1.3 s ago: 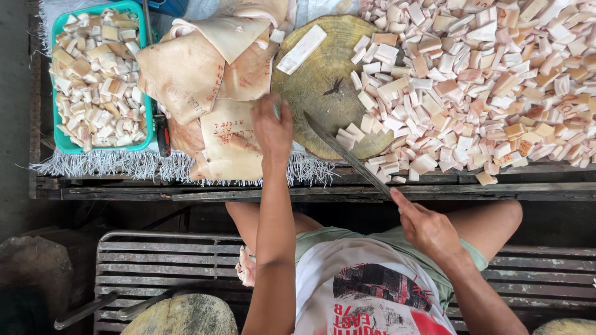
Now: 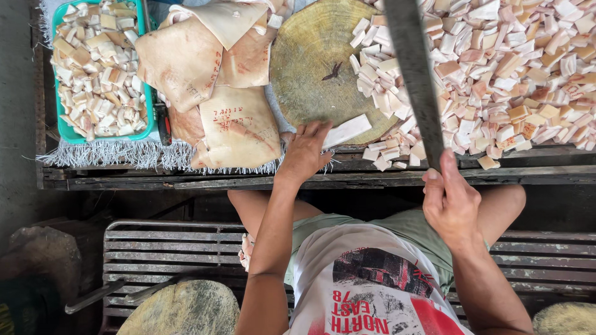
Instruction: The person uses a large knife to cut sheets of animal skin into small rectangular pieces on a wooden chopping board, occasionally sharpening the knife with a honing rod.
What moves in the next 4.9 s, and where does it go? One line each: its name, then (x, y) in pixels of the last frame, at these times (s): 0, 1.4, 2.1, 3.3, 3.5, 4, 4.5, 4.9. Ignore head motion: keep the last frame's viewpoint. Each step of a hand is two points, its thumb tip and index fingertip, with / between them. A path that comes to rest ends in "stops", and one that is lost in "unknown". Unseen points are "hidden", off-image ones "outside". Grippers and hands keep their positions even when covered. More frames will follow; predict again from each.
large knife with wooden handle: (421, 98) (387, 113) (386, 113) (454, 73) (387, 96) (291, 130) (278, 129) (288, 131)
long skin sheet with red stamp and streak: (238, 128) (238, 128) (238, 128) (238, 128) (238, 128) (219, 135) (230, 131) (227, 136)
left hand: (328, 157)/(329, 125) (333, 150)/(332, 141) (337, 146)/(330, 140) (370, 115)/(372, 100) (334, 123)/(335, 110) (219, 148)/(196, 137) (230, 138)/(196, 132) (225, 133)/(222, 129)
right hand: (433, 178)/(446, 153) (418, 186)/(423, 157) (405, 193)/(409, 166) (460, 117)/(470, 86) (403, 149)/(407, 115) (316, 163)/(310, 135) (305, 166)/(300, 138) (313, 167)/(308, 137)

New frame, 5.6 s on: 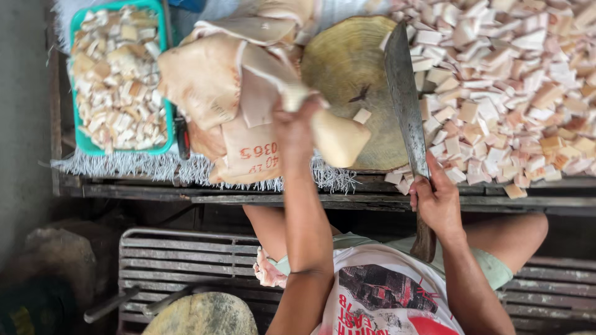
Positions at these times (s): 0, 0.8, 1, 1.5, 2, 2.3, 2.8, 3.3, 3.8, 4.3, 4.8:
large knife with wooden handle: (412, 135) (366, 84) (416, 141) (406, 154) (504, 79) (520, 92) (381, 80) (372, 79) stops
long skin sheet with red stamp and streak: (312, 112) (395, 139) (365, 102) (357, 119) (385, 130) (382, 109) (326, 101) (325, 94) stops
small rectangular skin piece: (362, 115) (406, 110) (359, 84) (368, 89) (437, 108) (420, 81) (335, 63) stops
heap of cut skin pieces: (498, 93) (498, 93) (498, 93) (498, 93) (498, 93) (498, 93) (498, 93) (523, 90) (506, 64) (525, 43) (575, 34)
left hand: (318, 96)/(304, 85) (384, 122)/(376, 109) (338, 106)/(321, 93) (369, 100)/(346, 88) (446, 104)/(439, 96) (421, 87)/(411, 78) (353, 76)/(332, 75) (499, 154)/(497, 105) (512, 101)/(478, 63) outside (466, 109)/(468, 63)
right hand: (421, 181)/(427, 151) (404, 184)/(400, 173) (426, 176)/(426, 151) (428, 186)/(427, 160) (514, 137)/(533, 109) (524, 133)/(551, 102) (397, 107)/(406, 80) (485, 138)/(547, 130) (466, 75)/(516, 43) outside (517, 87)/(522, 76)

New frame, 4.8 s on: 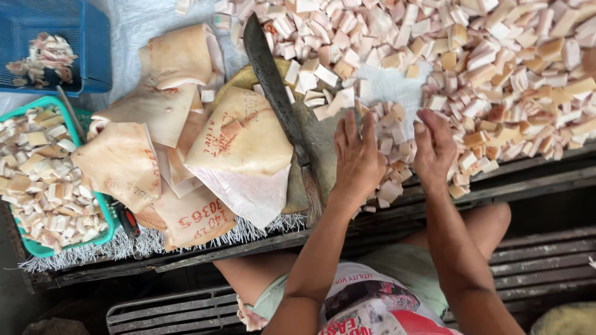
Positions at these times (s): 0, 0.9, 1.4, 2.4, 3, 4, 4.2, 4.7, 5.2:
large knife with wooden handle: (288, 121) (288, 121) (288, 121) (288, 121) (288, 121) (288, 121) (288, 121) (303, 118) (316, 132)
long skin sheet with red stamp and streak: (242, 154) (242, 154) (242, 154) (242, 154) (242, 154) (242, 154) (242, 154) (242, 154) (262, 157)
small rectangular skin piece: (232, 128) (232, 128) (232, 128) (232, 128) (232, 128) (232, 128) (232, 128) (239, 134) (245, 139)
heap of cut skin pieces: (456, 65) (453, 97) (475, 98) (475, 98) (475, 98) (482, 96) (481, 89) (399, 123) (399, 123)
left hand: (378, 154)/(364, 112) (370, 192)/(370, 160) (363, 232)/(359, 204) (396, 202)/(385, 174) (400, 190)/(417, 165) (401, 173)/(398, 143) (412, 159)/(415, 125) (327, 197)/(327, 180) (244, 160)/(230, 141)
right hand: (419, 124)/(422, 111) (372, 133)/(399, 98) (374, 229)/(397, 192) (394, 226)/(392, 205) (374, 220)/(390, 187) (394, 149)/(389, 133) (426, 125)/(429, 115) (334, 206)/(341, 182) (310, 212)/(315, 191)

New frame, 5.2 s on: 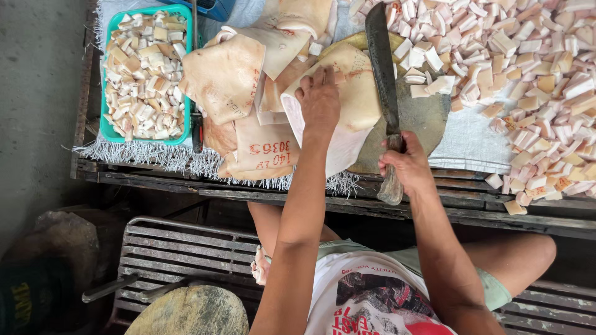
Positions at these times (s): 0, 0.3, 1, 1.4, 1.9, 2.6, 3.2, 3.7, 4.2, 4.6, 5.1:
large knife with wooden handle: (388, 100) (361, 80) (433, 101) (508, 103) (509, 119) (401, 110) (460, 100) (593, 107) (426, 143) (414, 140) (424, 154)
long skin sheet with red stamp and streak: (335, 107) (330, 104) (330, 104) (330, 104) (330, 104) (339, 100) (362, 83) (473, 41) (400, 120) (394, 119) (393, 112)
small rectangular skin piece: (336, 77) (338, 99) (420, 86) hidden hidden hidden hidden hidden hidden hidden hidden
heap of cut skin pieces: (512, 79) (512, 79) (512, 79) (512, 79) outside (559, 111) stops
left hand: (335, 91)/(329, 70) (339, 101)/(330, 99) (419, 91)/(415, 91) (445, 78)/(438, 75) (528, 155)/(539, 122) (373, 123)/(355, 91) (403, 54)/(393, 42) (462, 45)/(438, 16) (347, 155)/(342, 146) stops
right hand: (384, 152)/(392, 136) (353, 136)/(365, 117) (426, 148)/(425, 152) (493, 156)/(498, 158) (506, 186)/(501, 188) (407, 164)/(407, 155) (448, 152)/(449, 153) (559, 166)/(554, 175) (435, 195)/(439, 194) (429, 194)/(436, 198) (436, 215)/(447, 221)

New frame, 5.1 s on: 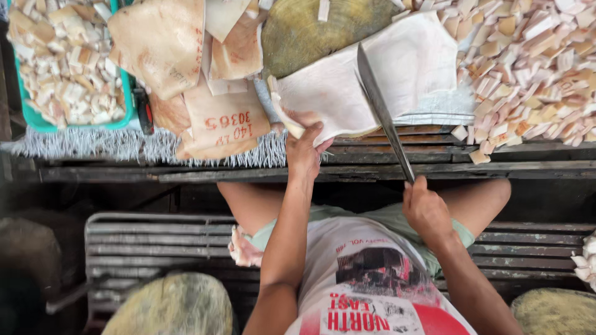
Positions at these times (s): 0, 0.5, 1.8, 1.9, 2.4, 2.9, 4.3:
large knife with wooden handle: (388, 126) (385, 108) (421, 96) (416, 92) (381, 97) (203, 84) (243, 150)
honing rod with black and red handle: (138, 89) (138, 89) (138, 89) (138, 89) (138, 89) hidden (217, 187)
long skin sheet with red stamp and streak: (354, 84) (325, 122) (309, 57) (333, 41) (334, 53) stops
left hand: (315, 132)/(308, 122) (315, 156)/(311, 149) (326, 78)/(314, 59) (331, 74)/(323, 61) (343, 104)/(333, 94) (176, 114)/(172, 109) (259, 236)/(261, 222)
right hand: (405, 186)/(416, 190) (403, 176)/(414, 179) (413, 162)/(411, 165) (407, 156)/(405, 160) (381, 144)/(381, 153) (224, 118)/(229, 129) (308, 187)/(303, 179)

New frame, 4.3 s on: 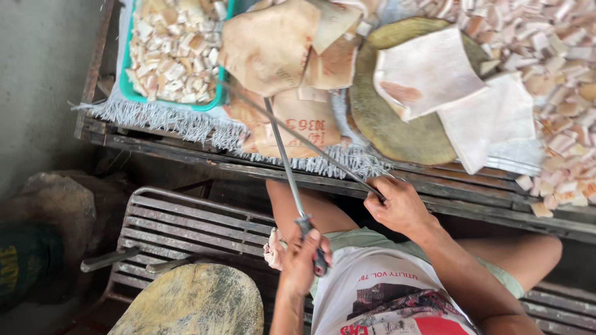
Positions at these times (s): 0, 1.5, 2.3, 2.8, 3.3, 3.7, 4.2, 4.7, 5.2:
large knife with wooden handle: (317, 149) (502, 139) (364, 164) outside (562, 123) (393, 198) outside (570, 131) (472, 135)
honing rod with black and red handle: (290, 177) (487, 148) (503, 138) (541, 171) (511, 156) (477, 159) (532, 192) (495, 180) (463, 168)
left hand: (316, 231)/(317, 219) (415, 198)/(404, 193) (408, 211)/(402, 214) (440, 211)/(430, 208) (426, 205)/(417, 202) (398, 229)/(392, 230) (436, 221)/(430, 212) (419, 215)/(415, 208) (405, 212)/(392, 212)
right hand: (371, 194)/(368, 185) (454, 205)/(457, 221) (459, 203)/(469, 194) (507, 199)/(504, 207) (498, 193)/(491, 199) (468, 211)/(472, 196) (515, 195)/(513, 201) (487, 200)/(486, 208) (461, 216)/(459, 222)

